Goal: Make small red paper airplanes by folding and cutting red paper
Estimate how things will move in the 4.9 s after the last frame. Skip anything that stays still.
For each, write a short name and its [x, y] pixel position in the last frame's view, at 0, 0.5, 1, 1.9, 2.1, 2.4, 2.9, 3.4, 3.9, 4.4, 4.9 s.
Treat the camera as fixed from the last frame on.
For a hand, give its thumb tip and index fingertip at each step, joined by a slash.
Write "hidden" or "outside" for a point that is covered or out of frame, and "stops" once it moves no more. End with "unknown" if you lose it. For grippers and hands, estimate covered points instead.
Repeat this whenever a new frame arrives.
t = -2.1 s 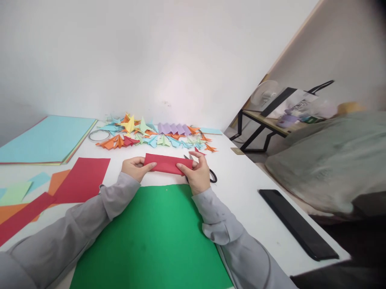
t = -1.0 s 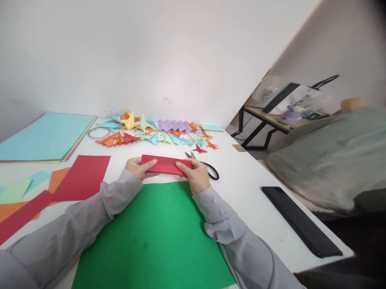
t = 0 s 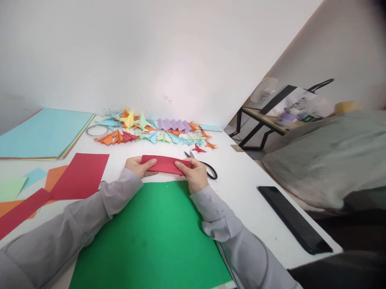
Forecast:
folded red paper rectangle: [166, 165] [169, 181] [171, 196] [176, 185] [174, 183] [174, 183] [173, 181] [174, 179] [172, 174] [171, 171] [169, 170]
left hand: [159, 160]/[156, 159] [165, 172]/[162, 170] [167, 181]/[165, 180] [164, 163]/[155, 164] [169, 167]/[165, 166] [161, 159]/[161, 166] [169, 165]/[165, 172] [174, 171]/[171, 175] [179, 178]/[175, 176] [182, 186]/[176, 179] [179, 185]/[172, 177]
right hand: [174, 162]/[180, 164] [170, 170]/[171, 170] [163, 185]/[172, 188] [170, 171]/[181, 181] [169, 169]/[179, 179] [169, 169]/[180, 179] [170, 167]/[179, 178] [171, 165]/[180, 177] [172, 162]/[182, 175] stops

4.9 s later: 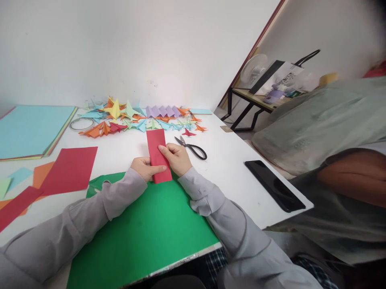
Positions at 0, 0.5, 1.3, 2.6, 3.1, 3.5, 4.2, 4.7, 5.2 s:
folded red paper rectangle: [159, 156] [161, 151] [157, 156] [166, 151] [157, 143] [142, 135] [142, 144] [142, 144] [148, 144]
left hand: [169, 168]/[162, 162] [172, 165]/[164, 170] [158, 149]/[155, 159] [171, 164]/[160, 174] [168, 167]/[161, 171] [160, 156]/[156, 162] [160, 156]/[153, 165] [156, 152]/[152, 160] [143, 140]/[138, 149]
right hand: [159, 146]/[170, 158] [165, 142]/[173, 156] [158, 146]/[167, 159] [167, 141]/[174, 153] [176, 135]/[166, 151] [156, 153]/[160, 158] [158, 152]/[162, 158] [154, 158]/[157, 163] [150, 158]/[155, 166]

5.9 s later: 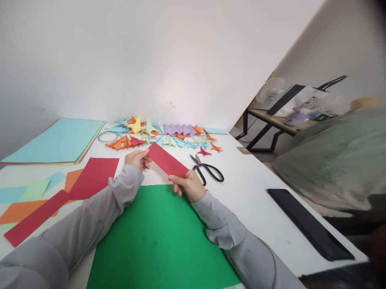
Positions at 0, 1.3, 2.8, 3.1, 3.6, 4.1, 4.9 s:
folded red paper rectangle: [168, 162] [176, 164] [170, 162] [169, 160] [169, 159] [173, 163] [180, 159]
left hand: [150, 149]/[148, 155] [171, 164]/[168, 169] [173, 172]/[165, 170] [172, 170]/[165, 169] [173, 170]/[165, 168] [176, 174]/[170, 171] [173, 171]/[165, 164]
right hand: [168, 176]/[173, 186] [178, 166]/[179, 166] [181, 165]/[187, 165] [184, 161]/[189, 161] [190, 155]/[189, 160] [170, 170]/[171, 175] [180, 163]/[182, 167]

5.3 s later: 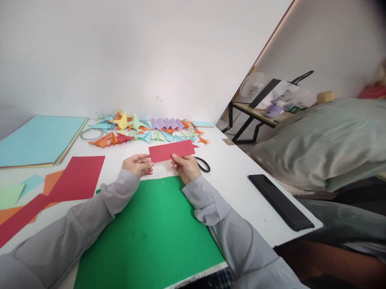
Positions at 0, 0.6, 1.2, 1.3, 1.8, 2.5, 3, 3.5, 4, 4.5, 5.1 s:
folded red paper rectangle: [172, 151] [165, 154] [162, 150] [162, 150] [159, 148] [157, 155] [155, 158] [155, 159] [162, 148] [173, 153] [164, 152]
left hand: [156, 164]/[150, 157] [162, 169]/[157, 166] [152, 162]/[146, 161] [151, 162]/[145, 161] [143, 153]/[137, 150] [155, 159]/[145, 156] [142, 150]/[136, 149] [139, 148]/[135, 149] [144, 151]/[141, 152] [163, 167]/[158, 167] [154, 163]/[149, 165]
right hand: [171, 154]/[174, 159] [165, 160]/[171, 165] [180, 147]/[180, 156] [181, 146]/[179, 156] [173, 155]/[173, 160] [154, 170]/[157, 175] [151, 174]/[154, 179] [150, 175]/[154, 180] [172, 154]/[174, 158] [158, 165]/[161, 171] [181, 150]/[184, 156]

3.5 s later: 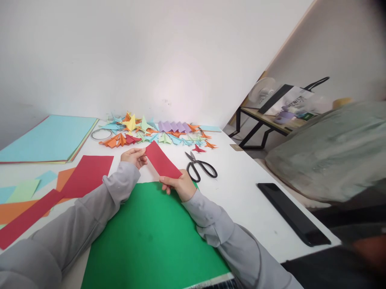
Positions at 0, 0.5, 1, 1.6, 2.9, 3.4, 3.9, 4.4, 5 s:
folded red paper rectangle: [163, 161] [170, 151] [181, 156] [172, 155] [161, 158] [163, 155] [157, 163] [156, 164] [164, 189]
left hand: [147, 149]/[143, 151] [152, 152]/[149, 153] [171, 170]/[165, 170] [162, 165]/[157, 167] [170, 166]/[165, 172] [161, 159]/[155, 163] [142, 147]/[139, 150] [142, 145]/[143, 148] [170, 171]/[170, 172]
right hand: [158, 177]/[161, 183] [180, 158]/[181, 161] [166, 167]/[168, 173] [189, 153]/[191, 160] [168, 165]/[172, 173] [159, 175]/[162, 186] [154, 184]/[160, 195] [154, 185]/[159, 195] [170, 165]/[172, 172]

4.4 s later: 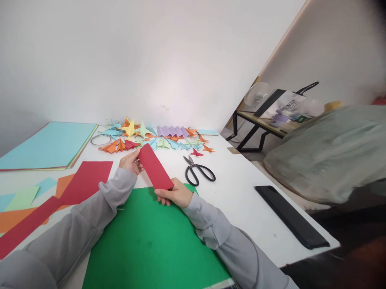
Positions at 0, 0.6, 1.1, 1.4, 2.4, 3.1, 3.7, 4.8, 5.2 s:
folded red paper rectangle: [156, 169] [163, 193] [170, 181] [172, 182] [166, 197] [179, 180] [172, 186] [163, 175] [165, 174]
left hand: [142, 150]/[142, 153] [169, 176]/[169, 177] [170, 174]/[164, 180] [172, 179]/[168, 181] [170, 179]/[169, 185] [165, 183]/[162, 191] [171, 178]/[170, 176] [165, 167]/[163, 167] [176, 185]/[171, 167]
right hand: [154, 190]/[159, 199] [169, 169]/[171, 176] [178, 161]/[182, 170] [165, 172]/[169, 174] [169, 169]/[172, 170] [188, 157]/[190, 158] [179, 161]/[180, 162] [173, 165]/[173, 170] [173, 164]/[172, 170]

